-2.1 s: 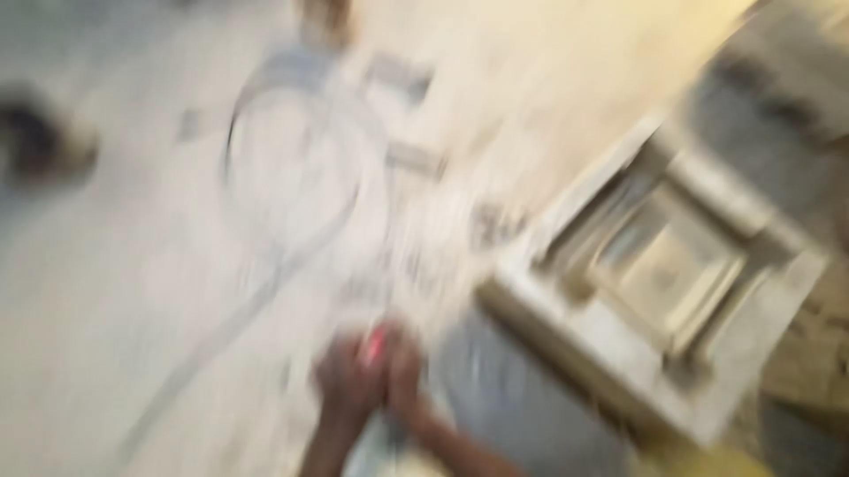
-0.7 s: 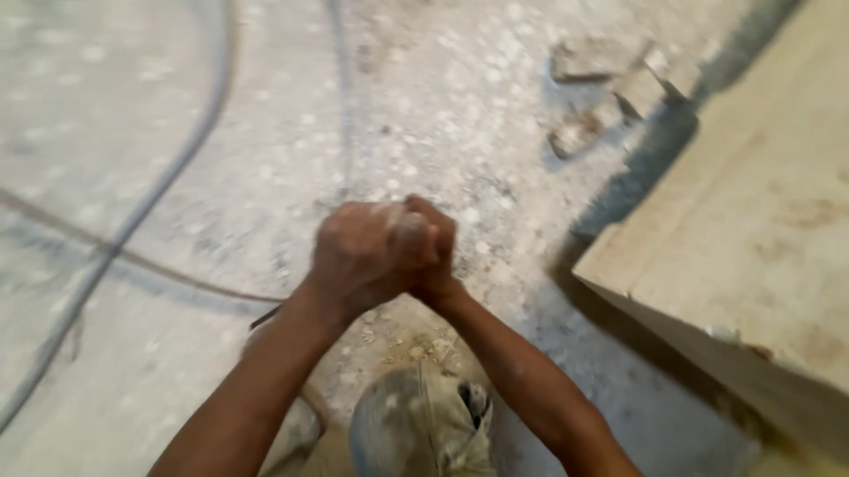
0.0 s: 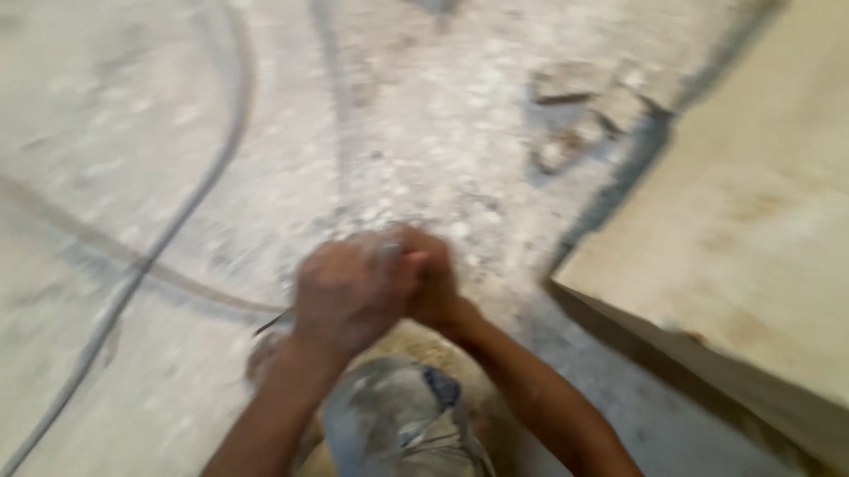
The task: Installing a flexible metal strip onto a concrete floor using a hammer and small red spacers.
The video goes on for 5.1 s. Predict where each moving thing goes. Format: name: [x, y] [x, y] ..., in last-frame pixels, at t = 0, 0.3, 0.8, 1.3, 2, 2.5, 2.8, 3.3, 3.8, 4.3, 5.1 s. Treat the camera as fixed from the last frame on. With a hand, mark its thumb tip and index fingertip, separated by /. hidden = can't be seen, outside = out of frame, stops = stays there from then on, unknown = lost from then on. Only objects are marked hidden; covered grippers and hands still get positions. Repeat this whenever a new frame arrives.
small red plastic container: hidden hidden [397, 271] [358, 252] [401, 267] [410, 279] [413, 283] [435, 299] [443, 298] [437, 292] [427, 286]
red oval lid: hidden hidden [426, 280] [404, 271] [414, 278] [421, 282] [469, 260] [467, 267] [532, 267] stops
left hand: [416, 261]/[395, 245] [443, 286]/[435, 251] [402, 259]/[407, 244] [383, 235]/[389, 236] [378, 255]/[398, 245] [387, 256]/[409, 267] [399, 260]/[420, 281] [424, 273]/[441, 291] [433, 273]/[450, 289] [433, 276]/[439, 275] [440, 286]/[432, 273]
right hand: [375, 260]/[389, 263] [404, 304]/[417, 293] [422, 257]/[412, 241] [389, 242]/[378, 214] [417, 246]/[413, 247] [423, 249]/[400, 269] [474, 235]/[456, 250] [478, 241]/[461, 251] [486, 242]/[478, 240] [469, 247]/[459, 256] [455, 247]/[444, 257]

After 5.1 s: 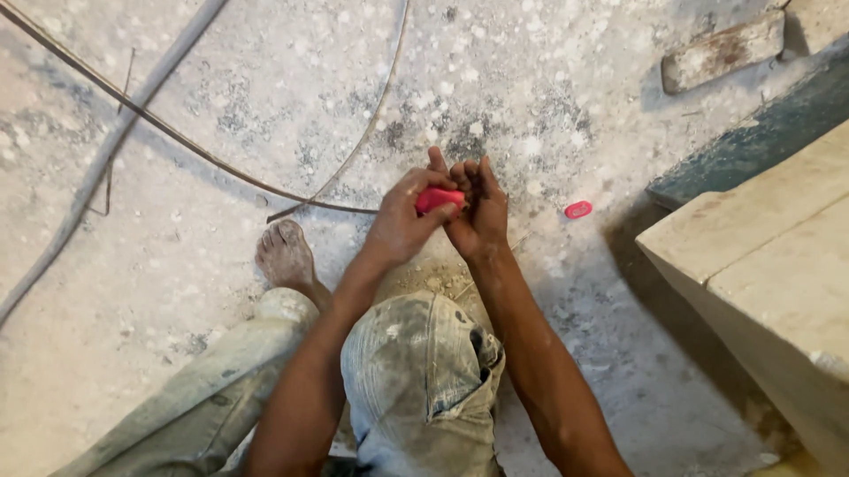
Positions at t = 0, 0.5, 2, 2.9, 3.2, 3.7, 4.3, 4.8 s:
small red plastic container: [439, 201] [424, 200] [439, 165] [439, 165] [439, 165] [445, 157] [453, 149] [445, 148]
left hand: [455, 206]/[449, 186] [418, 197]/[427, 181] [473, 221]/[471, 201] [437, 207]/[451, 211] [440, 206]/[455, 208] [453, 167]/[456, 163] [446, 169]/[447, 169] [443, 169]/[446, 161]
right hand: [487, 158]/[470, 169] [497, 167]/[485, 176] [502, 180]/[485, 181] [457, 207]/[446, 192] [482, 201]/[473, 187] [489, 210]/[476, 198] stops

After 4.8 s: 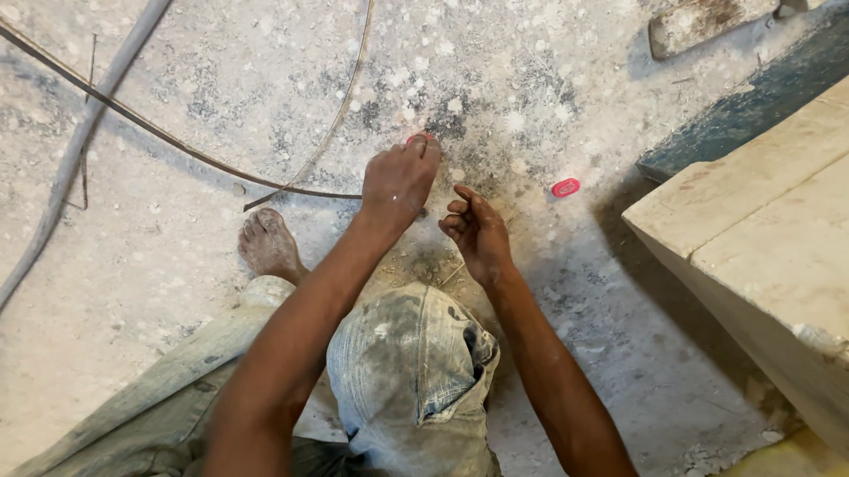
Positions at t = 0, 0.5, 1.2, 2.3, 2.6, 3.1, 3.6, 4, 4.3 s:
small red plastic container: [422, 139] [421, 145] [463, 163] [484, 151] stops
long flexible metal strip: [206, 159] [206, 159] [206, 159] [298, 107] [319, 134] [335, 138] [370, 148] [363, 149] [358, 138]
left hand: [421, 161]/[424, 153] [441, 187]/[442, 175] [440, 165]/[434, 146] [268, 110]/[268, 107] [269, 157]/[277, 144] [301, 155]/[311, 174] [347, 166]/[331, 183] [335, 168]/[320, 183] [334, 170]/[320, 185]
right hand: [478, 196]/[456, 188] [484, 187]/[467, 192] [546, 212]/[539, 204] [393, 132]/[390, 129] [391, 117]/[387, 115] [418, 90]/[415, 82] [432, 98]/[429, 90] [410, 102]/[407, 94] [420, 88]/[422, 79]

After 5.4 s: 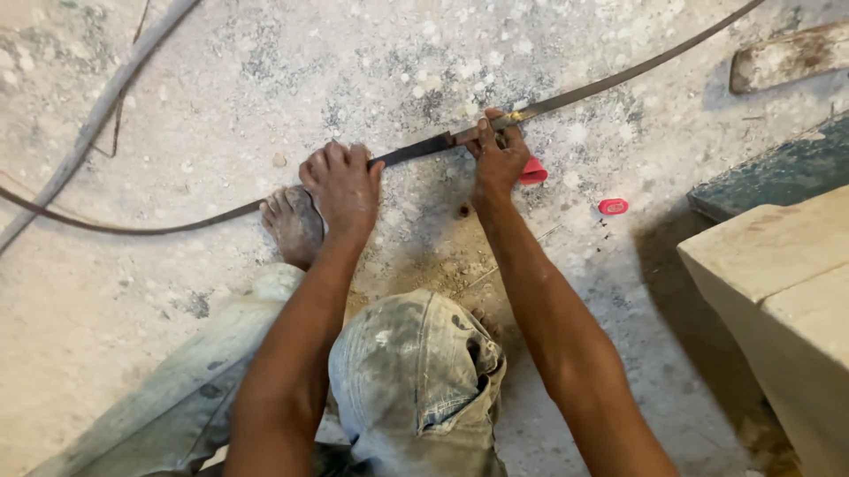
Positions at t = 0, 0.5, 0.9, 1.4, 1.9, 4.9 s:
small red plastic container: [532, 171] [532, 171] [532, 171] [530, 168] [620, 125] [426, 41]
long flexible metal strip: [424, 147] [444, 154] [447, 151] [437, 150] [406, 157] [74, 139]
left hand: [385, 166]/[363, 159] [423, 164]/[414, 151] [421, 169]/[415, 163] [422, 162]/[413, 155] [423, 161]/[415, 156] [211, 128]/[203, 119]
right hand: [483, 120]/[489, 110] [475, 125]/[479, 114] [466, 125]/[469, 107] [537, 183]/[537, 163] [599, 138]/[645, 103] unknown

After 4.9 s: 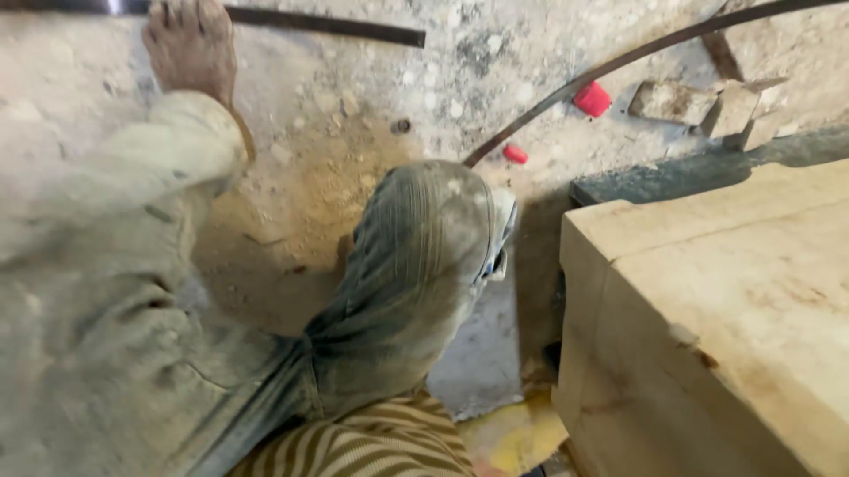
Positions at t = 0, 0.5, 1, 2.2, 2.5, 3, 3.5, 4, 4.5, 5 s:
small red plastic container: [592, 98] [592, 98] [592, 98] [550, 132] [541, 155] [557, 151] stops
long flexible metal strip: [345, 28] [345, 28] [345, 28] [366, 34] [378, 26] [384, 44] [407, 67] [409, 67] [412, 71] [433, 78]
left hand: [211, 21]/[205, 6] [239, 88]/[231, 82] outside [330, 34]/[308, 27] [339, 19]/[321, 16] [351, 32]/[328, 30] [382, 60]/[361, 57] [385, 63]/[365, 59] [391, 68]/[371, 42] [413, 75]/[420, 73]

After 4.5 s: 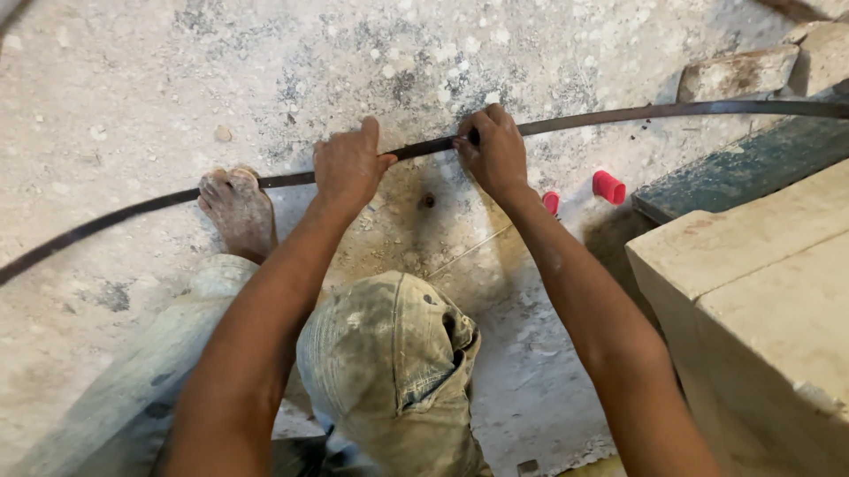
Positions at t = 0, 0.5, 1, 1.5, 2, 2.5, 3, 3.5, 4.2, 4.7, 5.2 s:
long flexible metal strip: [424, 148] [454, 148] [468, 146] [457, 149] [453, 154] [447, 151] [450, 155] [444, 156] [447, 154] [439, 162] [465, 154]
small rusty metal nut: [427, 201] [427, 201] [427, 201] [427, 201] [427, 201] [427, 201] [427, 201] [427, 201] [427, 201] [437, 180] [448, 157]
left hand: [397, 162]/[372, 143] [422, 159]/[429, 154] [431, 156]/[432, 152] [426, 150]/[431, 145] [417, 150]/[422, 140] [425, 155]/[416, 154] [426, 159]/[420, 156] [426, 158]/[422, 155] [425, 142]/[421, 151] [414, 220]/[428, 205] [448, 162]/[446, 154]
right hand: [455, 144]/[466, 135] [463, 144]/[476, 134] [504, 263]/[508, 264] [553, 239]/[557, 243] [461, 205]/[464, 202] [448, 162]/[456, 162] [468, 158]/[477, 140] [457, 158]/[466, 153] [459, 152]/[468, 152] [459, 157]/[475, 151] [462, 155]/[476, 154]

